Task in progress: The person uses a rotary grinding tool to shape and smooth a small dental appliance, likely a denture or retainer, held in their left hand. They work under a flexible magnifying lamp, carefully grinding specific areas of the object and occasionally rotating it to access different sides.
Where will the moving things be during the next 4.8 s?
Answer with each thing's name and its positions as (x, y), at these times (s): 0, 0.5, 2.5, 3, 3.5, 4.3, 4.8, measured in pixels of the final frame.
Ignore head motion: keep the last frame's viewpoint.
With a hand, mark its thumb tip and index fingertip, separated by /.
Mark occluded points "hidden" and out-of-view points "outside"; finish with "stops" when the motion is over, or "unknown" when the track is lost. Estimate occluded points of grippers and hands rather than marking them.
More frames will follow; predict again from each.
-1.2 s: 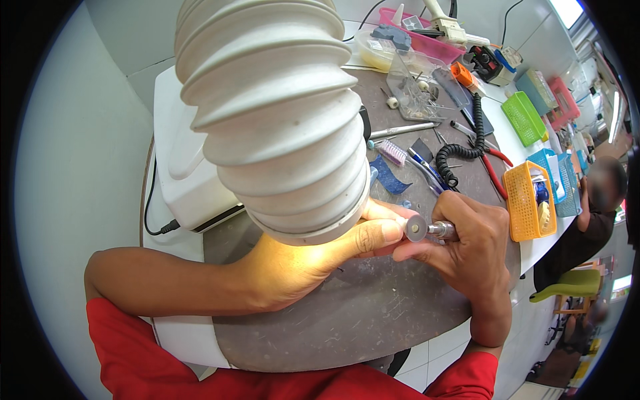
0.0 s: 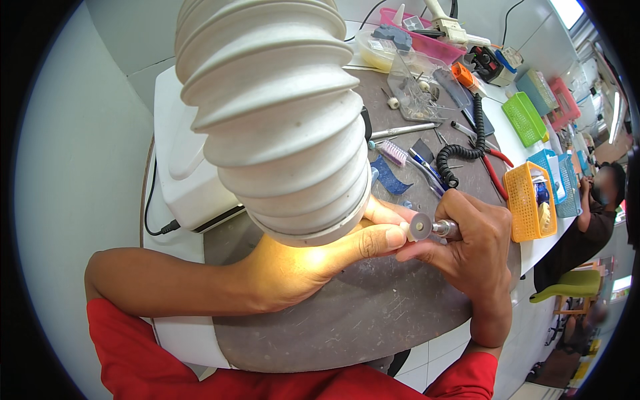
left hand: (390, 236)/(385, 235) (392, 240)/(391, 236) (389, 235)/(387, 232) (389, 221)/(393, 219) (392, 226)/(394, 219) (388, 237)/(384, 221) (388, 238)/(385, 222)

